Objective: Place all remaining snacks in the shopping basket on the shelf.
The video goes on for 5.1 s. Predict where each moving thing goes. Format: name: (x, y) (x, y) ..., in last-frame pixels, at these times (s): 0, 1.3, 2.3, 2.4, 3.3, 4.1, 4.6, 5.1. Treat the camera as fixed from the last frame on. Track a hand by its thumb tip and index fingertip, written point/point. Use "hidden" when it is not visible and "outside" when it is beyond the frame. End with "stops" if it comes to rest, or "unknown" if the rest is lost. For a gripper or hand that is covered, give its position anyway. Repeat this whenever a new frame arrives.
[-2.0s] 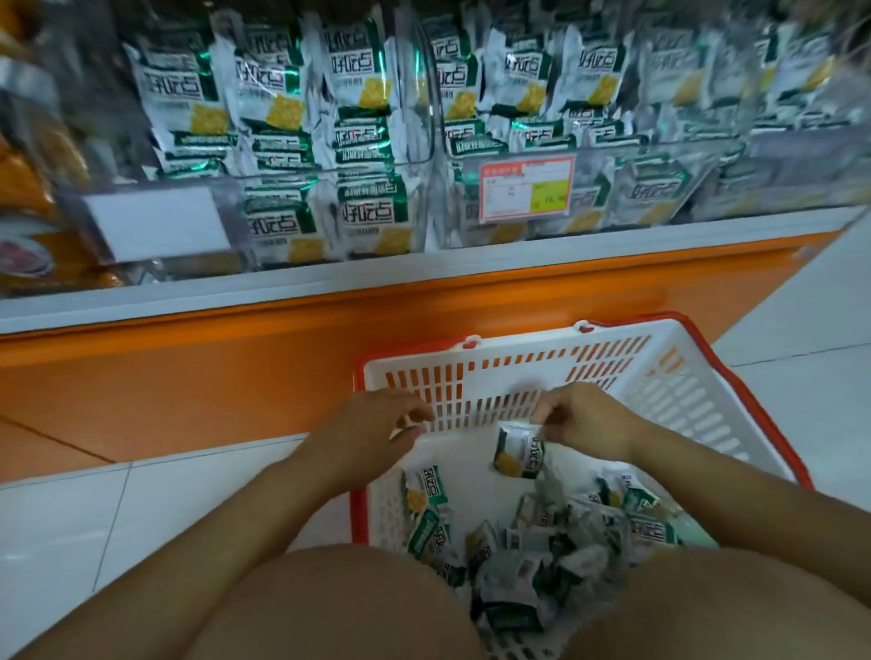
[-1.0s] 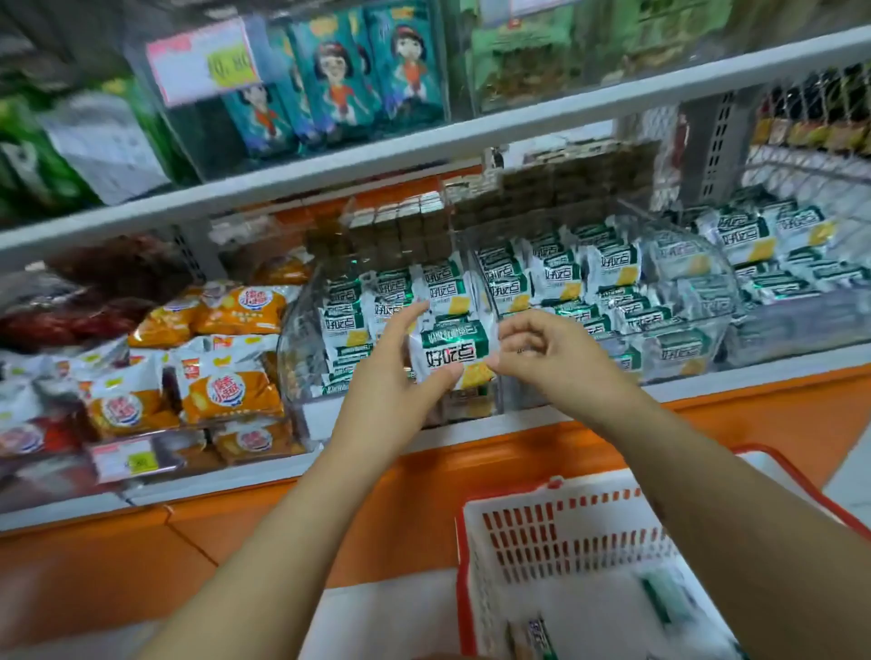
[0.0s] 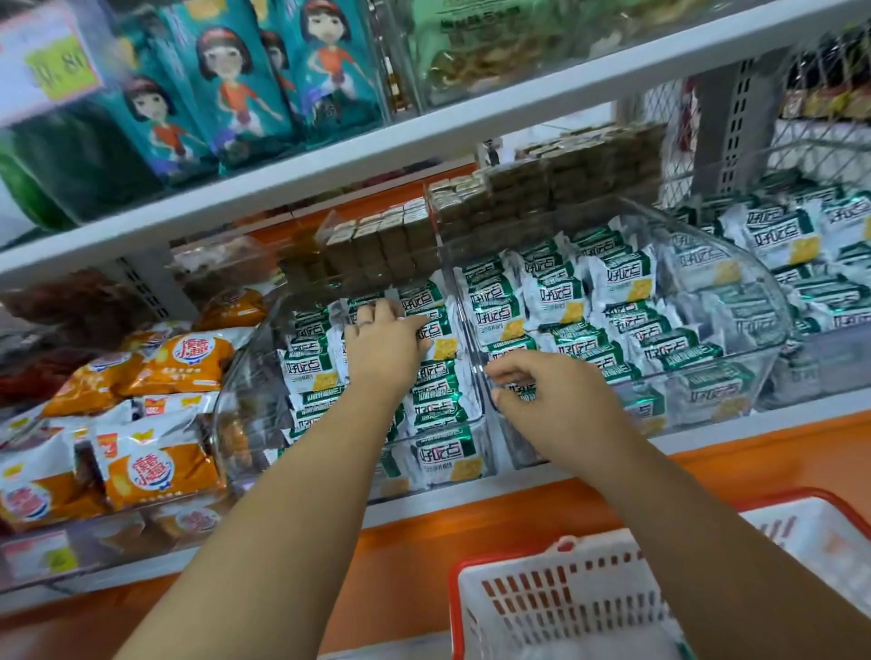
green and white cracker packet: hidden outside (319, 521) (296, 479) (311, 382) stops
left hand: (428, 336)/(422, 310) (471, 626)/(478, 594) (305, 507)/(300, 462) (252, 486)/(244, 440) (272, 485)/(271, 462) (477, 632)/(487, 603) (478, 638)/(496, 626) (482, 649)/(490, 613)
right hand: (494, 384)/(476, 364) outside (338, 514)/(334, 482) (328, 465)/(323, 440) (322, 390)/(321, 360) (591, 653)/(581, 648) outside outside/(514, 616)

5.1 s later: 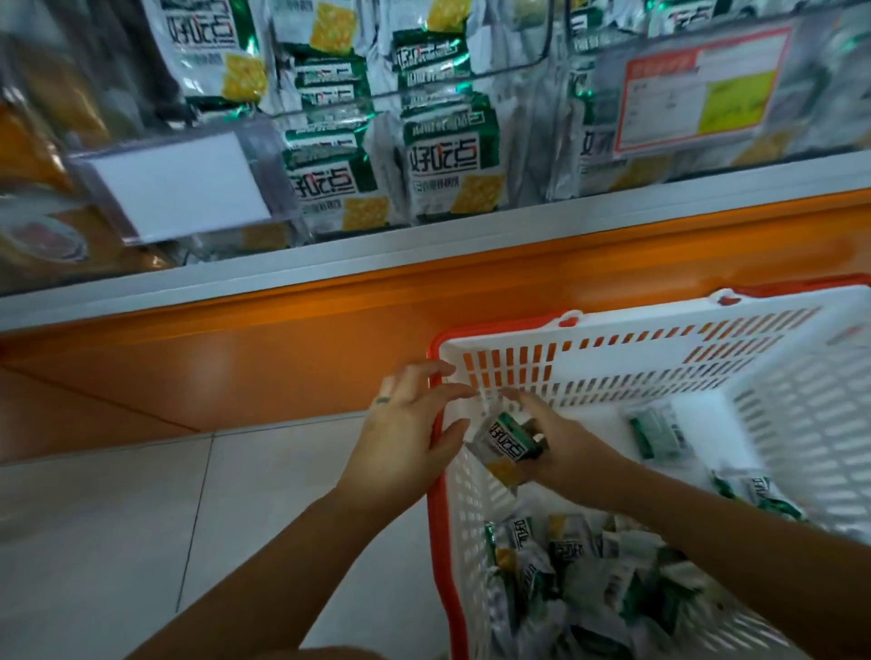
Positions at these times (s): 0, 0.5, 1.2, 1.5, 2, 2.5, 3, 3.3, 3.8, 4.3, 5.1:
green and white cracker packet: (504, 446) (456, 307) outside (328, 19) (315, 4) stops
green and white cracker packet: (659, 434) (659, 434) (659, 434) (659, 434) (659, 434) (659, 434) (633, 435) (603, 436) (578, 231) outside (434, 4)
left hand: (463, 415)/(474, 385) (432, 336)/(429, 244) outside outside (549, 111)/(582, 95) (513, 384)/(519, 369) (509, 374)/(516, 363) (525, 388)/(534, 379) (648, 225)/(641, 205) outside outside
right hand: (492, 463)/(494, 390) (471, 312)/(417, 230) (498, 13)/outside (499, 96)/outside outside (721, 442)/(719, 430) (635, 448)/(620, 423) (611, 423)/(603, 416) (691, 8)/(637, 162) outside outside

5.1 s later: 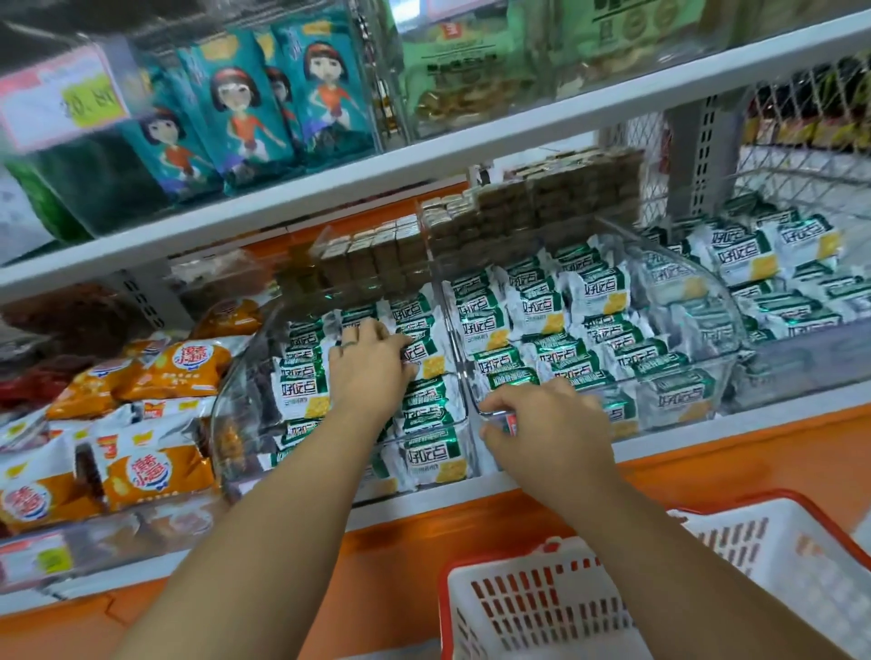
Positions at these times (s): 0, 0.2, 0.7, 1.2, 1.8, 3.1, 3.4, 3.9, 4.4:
green and white cracker packet: hidden hidden hidden outside outside (486, 335) stops
left hand: (414, 360)/(406, 330) (417, 357)/(410, 325) (484, 599)/(502, 590) (504, 648)/(521, 638) (512, 644)/(528, 624) (467, 354)/(448, 320) (471, 355)/(450, 319) (561, 513)/(576, 498) (587, 590)/(568, 529)
right hand: (481, 400)/(471, 379) (484, 404)/(475, 382) (589, 577)/(583, 572) outside outside/(570, 636) (491, 330)/(485, 314) (490, 337)/(482, 314) (624, 450)/(609, 446) outside

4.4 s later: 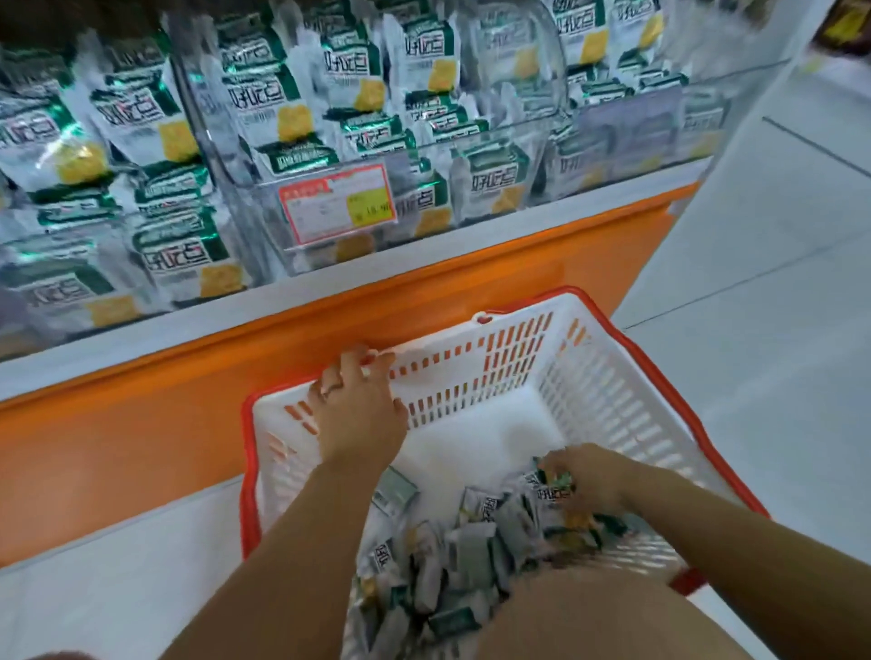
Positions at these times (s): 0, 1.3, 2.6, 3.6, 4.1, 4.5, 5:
green and white cracker packet: (555, 493) (335, 49) (355, 83) stops
green and white cracker packet: hidden hidden hidden (540, 378) (398, 146) (420, 26) (431, 77)
left hand: (400, 392)/(385, 341) (209, 113)/(203, 55) (425, 393)/(425, 349) (513, 386)/(531, 332) (374, 174)/(350, 138) (180, 92)/(171, 35) (228, 126)/(236, 94)
right hand: (563, 503)/(536, 462) (345, 61)/outside (589, 451)/(573, 434) (552, 363)/(506, 345) (391, 160)/(406, 126) (433, 29)/outside (456, 61)/(422, 44)

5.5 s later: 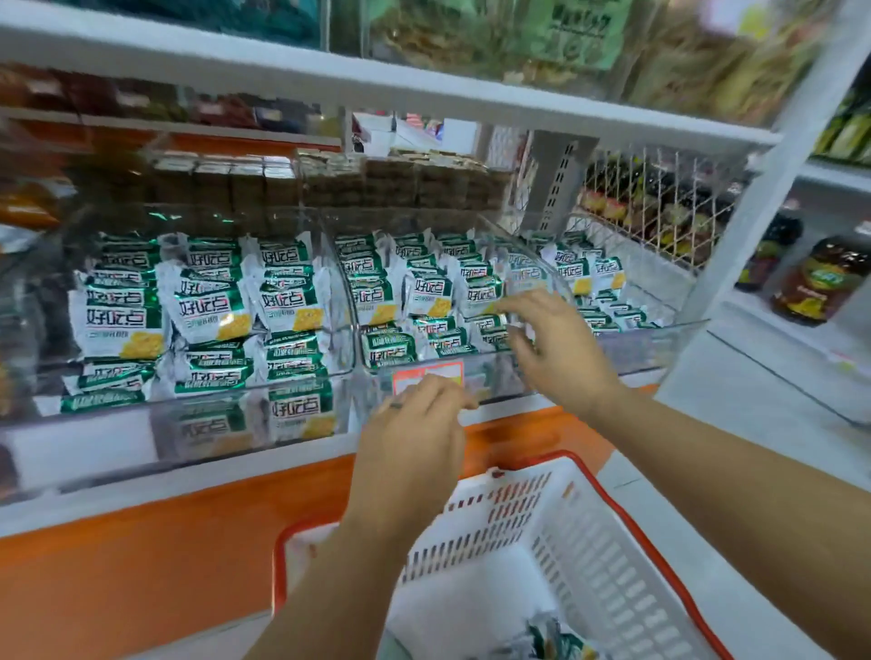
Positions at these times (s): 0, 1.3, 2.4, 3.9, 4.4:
green and white cracker packet: hidden outside (567, 283) hidden (578, 277)
green and white cracker packet: hidden hidden hidden outside (613, 578)
left hand: (449, 414)/(468, 404) (505, 651)/(502, 627) (573, 311)/(574, 255) (480, 559)/(476, 501) (575, 553)/(569, 527)
right hand: (515, 322)/(496, 302) outside/(549, 654) (572, 284)/(568, 259) outside (618, 593)/(589, 522)

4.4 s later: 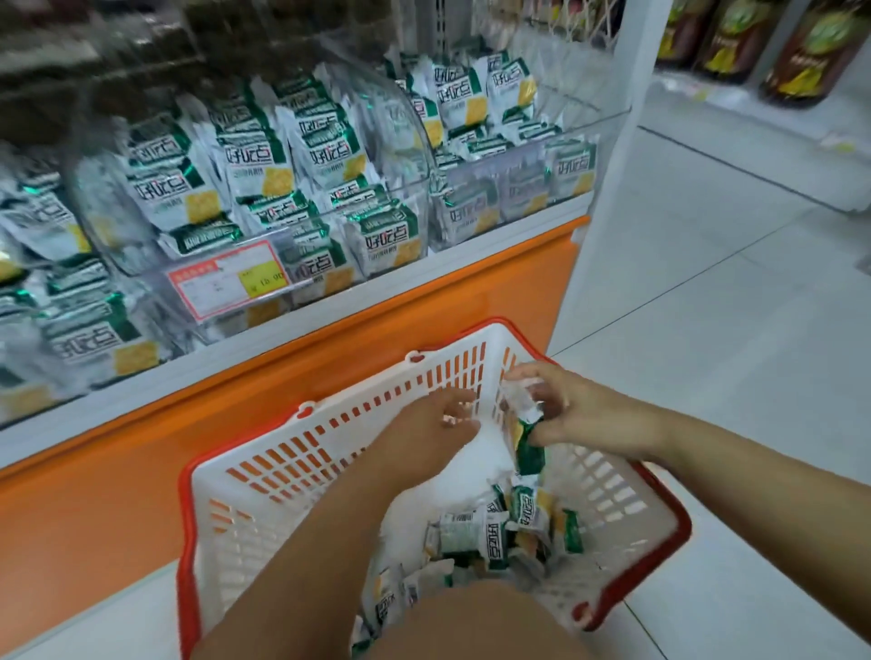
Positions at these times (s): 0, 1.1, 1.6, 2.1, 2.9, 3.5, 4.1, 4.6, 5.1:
green and white cracker packet: (525, 429) (485, 189) (475, 112) (463, 109) stops
green and white cracker packet: hidden hidden hidden hidden hidden (526, 395) (581, 33) (512, 86) (526, 81)
left hand: (479, 415)/(479, 390) (494, 186)/(491, 125) (428, 181)/(424, 113) (409, 211)/(422, 164) (405, 477)/(395, 411) (455, 366)/(467, 340) (464, 146)/(466, 135) (453, 153)/(466, 154) (460, 156)/(470, 155)
right hand: (521, 444)/(496, 381) (499, 192)/(467, 116) (483, 96)/(483, 75) (498, 111)/(465, 73) (539, 498)/(498, 479) (516, 417)/(508, 382) (565, 37)/outside (516, 100)/(525, 60) (482, 136)/(488, 152)

